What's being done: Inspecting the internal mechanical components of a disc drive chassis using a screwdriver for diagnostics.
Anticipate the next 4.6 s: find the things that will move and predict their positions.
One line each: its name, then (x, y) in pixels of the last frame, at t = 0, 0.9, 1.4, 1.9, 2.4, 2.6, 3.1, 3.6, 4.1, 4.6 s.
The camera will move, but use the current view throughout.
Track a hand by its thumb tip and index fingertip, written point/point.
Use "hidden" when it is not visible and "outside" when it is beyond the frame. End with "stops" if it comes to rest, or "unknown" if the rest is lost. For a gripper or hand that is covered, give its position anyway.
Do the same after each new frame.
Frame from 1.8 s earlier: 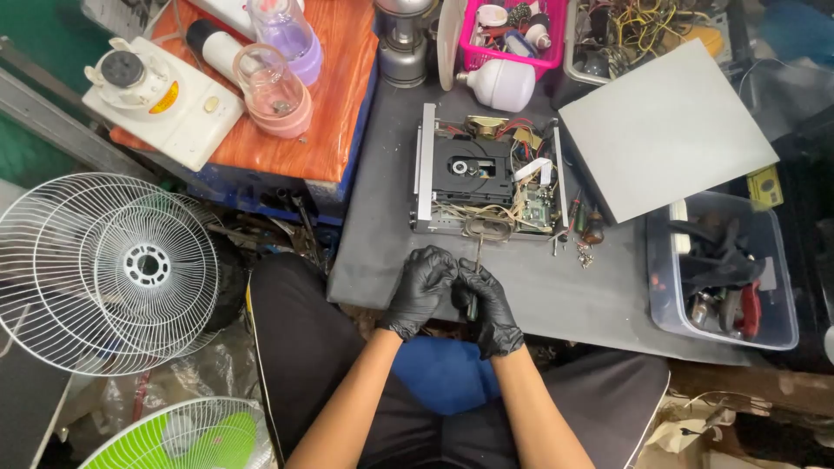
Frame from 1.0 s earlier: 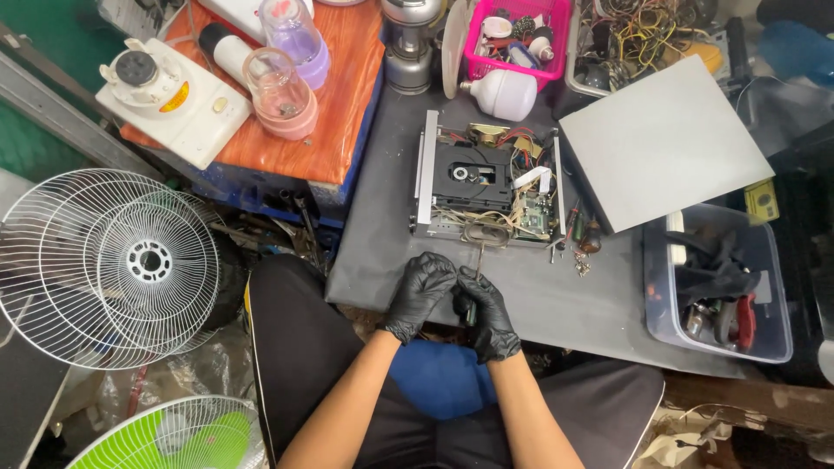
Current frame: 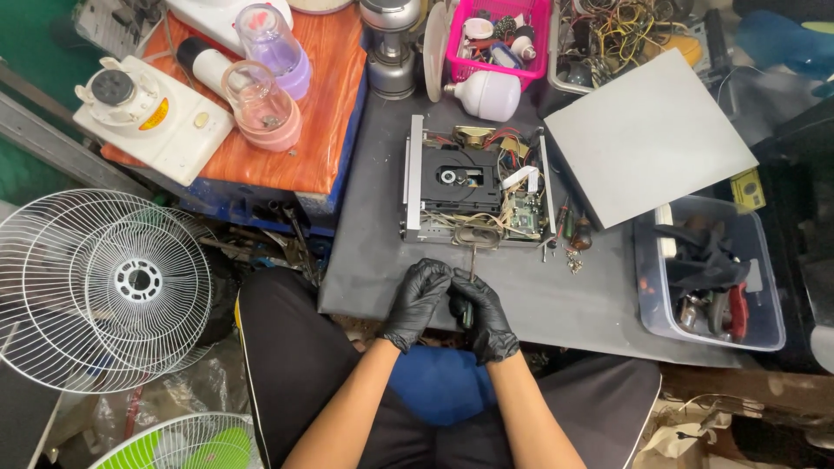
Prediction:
green-handled screwdriver: (470, 285) (474, 283) (475, 283) (474, 274) (464, 277) (457, 278) (447, 284) stops
left hand: (449, 277)/(446, 269) (454, 276)/(450, 271) (447, 278)/(443, 280) (419, 260)/(415, 247) (414, 254)/(410, 240) (414, 252)/(411, 239) (415, 253)/(413, 240) (413, 250)/(412, 239) (417, 258)/(414, 251) (416, 262)/(415, 259)
right hand: (454, 279)/(452, 273) (457, 279)/(459, 269) (454, 279)/(457, 269) (466, 276)/(463, 254) (454, 282)/(451, 263) (449, 287)/(444, 266) (439, 291)/(434, 275) (440, 297)/(433, 278) (447, 302)/(438, 283) (453, 300)/(448, 285)

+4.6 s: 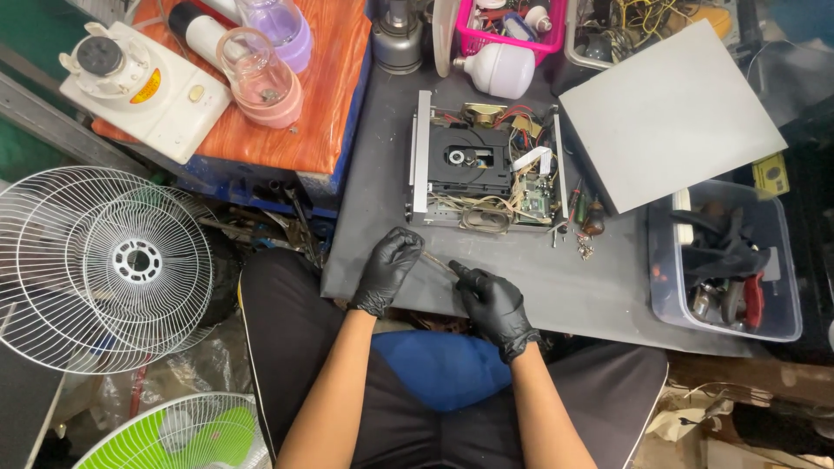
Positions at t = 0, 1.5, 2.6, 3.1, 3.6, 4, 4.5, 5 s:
green-handled screwdriver: (455, 276) (456, 273) (447, 266) (444, 265) (442, 265) stops
left hand: (422, 249)/(420, 246) (417, 235)/(423, 239) (431, 241)/(422, 240) (435, 241)/(430, 245) (434, 240)/(428, 243) stops
right hand: (459, 289)/(454, 274) (453, 282)/(452, 263) (445, 274)/(445, 258) (440, 271)/(442, 257) (437, 268)/(439, 254) (435, 266)/(439, 253) (435, 268)/(432, 258) (437, 266)/(430, 260)

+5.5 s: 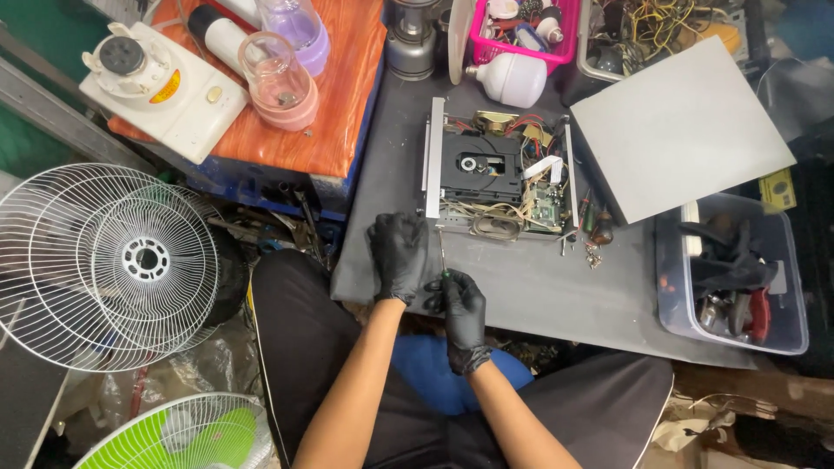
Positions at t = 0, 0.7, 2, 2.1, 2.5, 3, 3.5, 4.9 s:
left hand: (425, 222)/(407, 220) (440, 211)/(444, 186) (448, 207)/(429, 185) (447, 207)/(426, 185) (447, 204)/(425, 186) (446, 202)/(423, 187) (443, 205)/(418, 188) (442, 213)/(428, 210)
right hand: (445, 276)/(442, 273) (432, 272)/(433, 273) (431, 268)/(432, 261) (433, 270)/(441, 257) (437, 271)/(430, 258) (436, 268)/(432, 263) (430, 267)/(440, 258) (432, 265)/(425, 256)

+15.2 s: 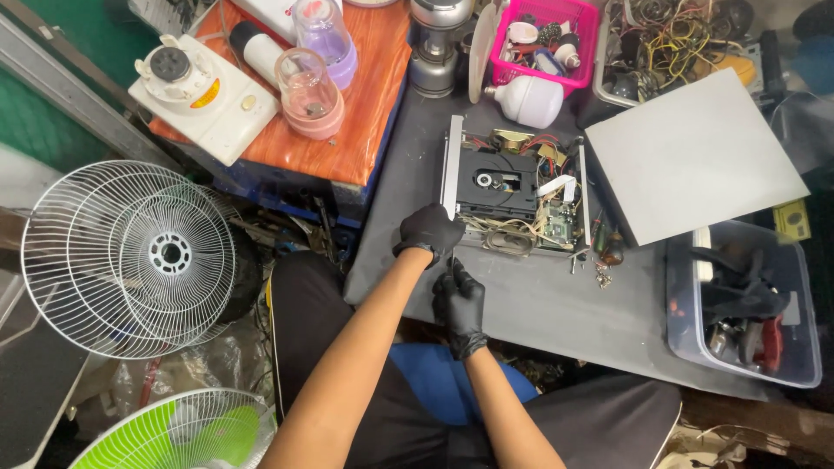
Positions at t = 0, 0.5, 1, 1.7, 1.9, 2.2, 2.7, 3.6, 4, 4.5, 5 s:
green-handled screwdriver: (453, 271) (455, 273) (487, 277) (506, 270) (504, 270) (514, 267) (535, 258) (537, 259) (606, 258) (584, 253) (586, 255)
left hand: (461, 223)/(446, 227) (464, 220)/(448, 221) (460, 214)/(438, 219) (449, 246)/(452, 241) (442, 245)/(450, 241) (448, 245)/(454, 239) (483, 250)/(495, 219) (481, 246)/(483, 236) (473, 248)/(474, 236) stops
right hand: (446, 275)/(445, 265) (447, 278)/(440, 262) (480, 279)/(473, 276) (498, 267)/(494, 277) (498, 267)/(492, 276) (507, 269)/(502, 277) (516, 258)/(528, 252) (519, 254)/(523, 251) (597, 260)/(602, 243) (573, 262)/(583, 239) (593, 268)/(593, 251)

